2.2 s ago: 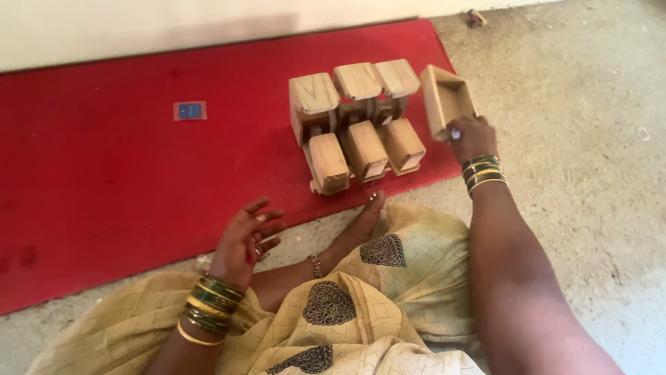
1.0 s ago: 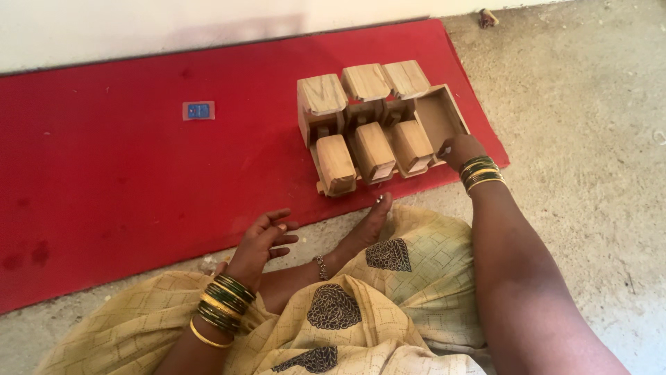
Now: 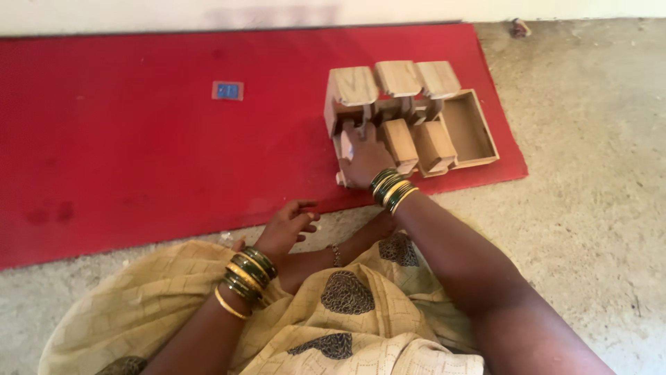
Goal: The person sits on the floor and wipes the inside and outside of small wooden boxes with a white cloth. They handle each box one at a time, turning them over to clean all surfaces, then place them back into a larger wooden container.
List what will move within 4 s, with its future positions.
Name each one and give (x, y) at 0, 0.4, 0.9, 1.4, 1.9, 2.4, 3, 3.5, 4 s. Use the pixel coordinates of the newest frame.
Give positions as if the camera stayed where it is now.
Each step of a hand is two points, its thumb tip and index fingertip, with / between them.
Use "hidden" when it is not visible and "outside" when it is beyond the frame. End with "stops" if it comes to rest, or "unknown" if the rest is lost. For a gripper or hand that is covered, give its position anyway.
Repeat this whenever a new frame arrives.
boxy wooden toy tractor: (352, 121) (352, 122) (336, 127) (309, 158) (309, 155) (301, 145) (296, 141) (298, 153) (298, 168)
small white cloth: (349, 149) (353, 142) (338, 147) (319, 162) (305, 180) (328, 199) (303, 194) (285, 209) (278, 195)
left hand: (310, 215)/(314, 204) (314, 218)/(315, 207) (317, 222)/(309, 198) (314, 218)/(296, 185) (315, 214)/(299, 186) (304, 206)/(297, 181) (298, 206)/(294, 189) (284, 206)/(281, 201) (286, 200)/(282, 192)
right hand: (343, 162)/(349, 120) (341, 157)/(350, 122) (325, 161)/(337, 133) (317, 170)/(316, 154) (313, 185)/(305, 181) (318, 203)/(320, 193) (311, 186)/(304, 183) (305, 176)/(308, 153) (304, 196)/(309, 170)

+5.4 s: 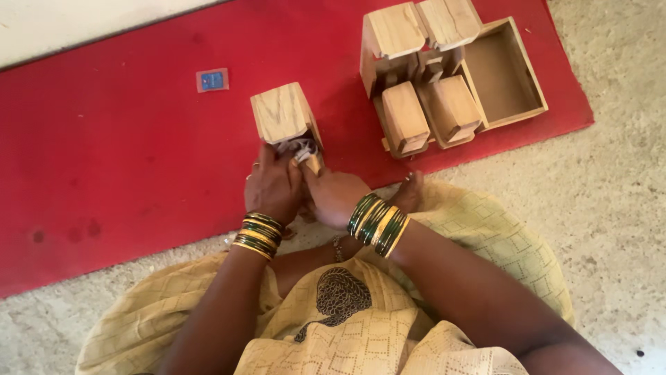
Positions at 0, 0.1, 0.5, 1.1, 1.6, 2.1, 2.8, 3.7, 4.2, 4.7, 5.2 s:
small white cloth: (301, 150) (298, 150) (300, 149) (303, 146) (304, 145) (310, 146) (301, 145) (309, 138) (310, 136) (313, 145) (311, 146)
left hand: (296, 162)/(291, 151) (293, 160)/(287, 151) (287, 154)/(289, 168) (284, 166)/(289, 149) (281, 179)/(284, 150) (286, 169)/(291, 137) (285, 170)/(288, 153) (288, 160)/(290, 133) (300, 154)/(302, 136) (308, 161)/(305, 136) (296, 156)/(302, 142)
right hand: (312, 203)/(309, 161) (309, 203)/(306, 162) (305, 205)/(298, 162) (304, 207)/(294, 167) (304, 207)/(294, 167) (305, 207)/(294, 167) (306, 208)/(295, 169) (306, 207)/(301, 171) (308, 204)/(308, 178) (327, 179)/(316, 151) (342, 170)/(330, 146)

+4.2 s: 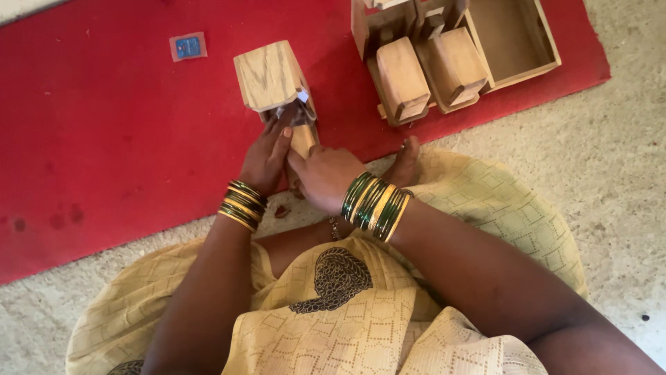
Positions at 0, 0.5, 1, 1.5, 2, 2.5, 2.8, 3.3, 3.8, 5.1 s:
boxy wooden toy tractor: (285, 115) (288, 117) (289, 115) (288, 109) (302, 106) stops
small white cloth: (299, 106) (302, 116) (300, 118) (324, 116) (331, 123) (345, 134) (347, 149) (347, 150) (342, 154) (326, 100)
left hand: (288, 127)/(290, 106) (297, 134)/(293, 106) (284, 129)/(289, 113) (296, 182)/(277, 151) (332, 177)/(298, 136) stops
right hand: (299, 180)/(298, 152) (319, 153)/(306, 123) (336, 143)/(322, 117) (336, 150)/(339, 143) (342, 131)/(340, 123) (351, 131)/(353, 125) (359, 152)/(358, 148) (361, 150)/(365, 144) (339, 170)/(355, 167) (338, 135)/(336, 115)

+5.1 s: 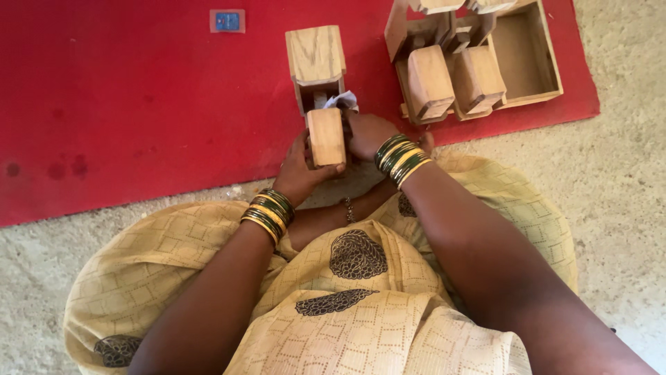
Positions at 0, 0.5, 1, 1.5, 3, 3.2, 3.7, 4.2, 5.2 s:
boxy wooden toy tractor: (321, 101) (322, 102) (324, 101) (330, 101) (333, 97) (336, 94) stops
small white cloth: (342, 102) (330, 101) (333, 100) (338, 94) (308, 90) (330, 91) (340, 83) (330, 86) (339, 50)
left hand: (342, 169)/(309, 127) (336, 156)/(304, 114) (343, 169)/(310, 123) (351, 169)/(315, 123) (357, 167)/(336, 129) (364, 167)/(325, 123) (375, 160)/(328, 118) (373, 161)/(336, 117) (372, 164)/(328, 121)
right hand: (349, 137)/(349, 118) (340, 108)/(334, 108) (331, 109)/(346, 115) (331, 108)/(336, 87) (312, 126)/(307, 102) (326, 112)/(339, 85) (337, 103)/(347, 82) (322, 109)/(321, 97) (339, 83)/(319, 52)

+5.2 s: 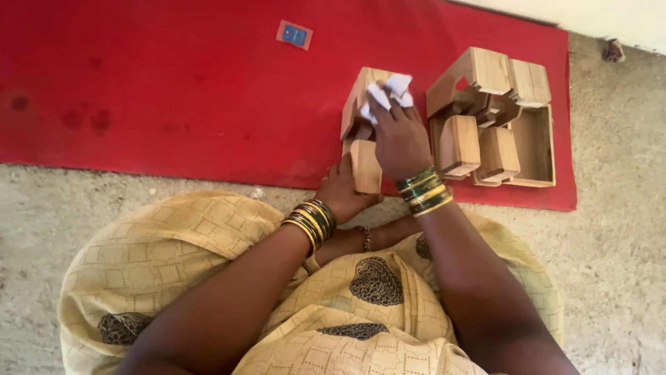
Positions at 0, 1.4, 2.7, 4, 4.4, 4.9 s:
boxy wooden toy tractor: (368, 130) (367, 134) (363, 127) (356, 120) (347, 135) (352, 138)
small white cloth: (387, 95) (408, 87) (386, 139) (423, 72) (425, 90) (418, 81)
left hand: (381, 201)/(348, 150) (376, 207)/(344, 155) (367, 197)/(332, 143) (304, 131)/(327, 129) (296, 131)/(321, 128) (303, 139)/(320, 138)
right hand: (378, 122)/(370, 91) (407, 74)/(394, 69) (383, 135)/(384, 128) (420, 82)/(405, 60) (435, 99)/(426, 92) (420, 94)/(413, 78)

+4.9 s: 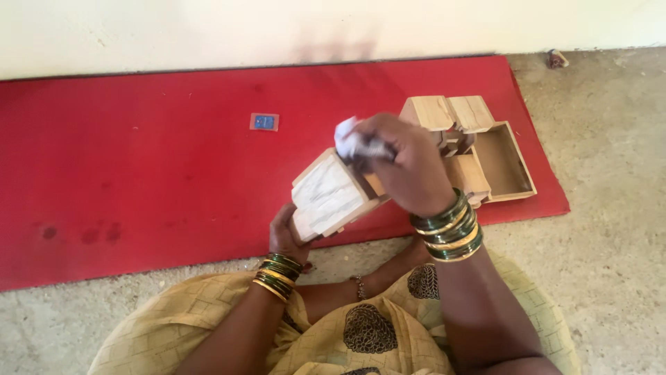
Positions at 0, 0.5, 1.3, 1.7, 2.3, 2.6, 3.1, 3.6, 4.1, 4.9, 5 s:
boxy wooden toy tractor: (333, 194) (337, 175) (354, 173) (388, 155) stops
boxy wooden toy tractor: (468, 148) (468, 148) (468, 148) (468, 148) (468, 148) (468, 148) (468, 151) (500, 126) (370, 219) (297, 207) (302, 212)
small white cloth: (358, 142) (404, 195) (356, 199) (383, 175) (526, 154) (480, 154) (460, 165) (506, 150) (463, 185) (380, 252) (382, 254)
left hand: (290, 204)/(308, 199) (319, 198)/(319, 202) (327, 211)/(345, 216) (339, 216)/(352, 217) (343, 226)/(349, 223) (339, 232)/(344, 229) (341, 238)/(345, 234) (358, 223)/(359, 215) (349, 259)/(357, 228) (278, 228)/(314, 220) (267, 228)/(313, 214)
right hand: (364, 151)/(352, 140) (413, 179)/(405, 180) (347, 210)/(352, 173) (376, 180)/(388, 152) (518, 152)/(520, 148) (459, 155)/(473, 144) (452, 172)/(464, 148) (471, 160)/(499, 134) (374, 233)/(372, 207) (383, 249)/(383, 235) (393, 258)/(396, 241)

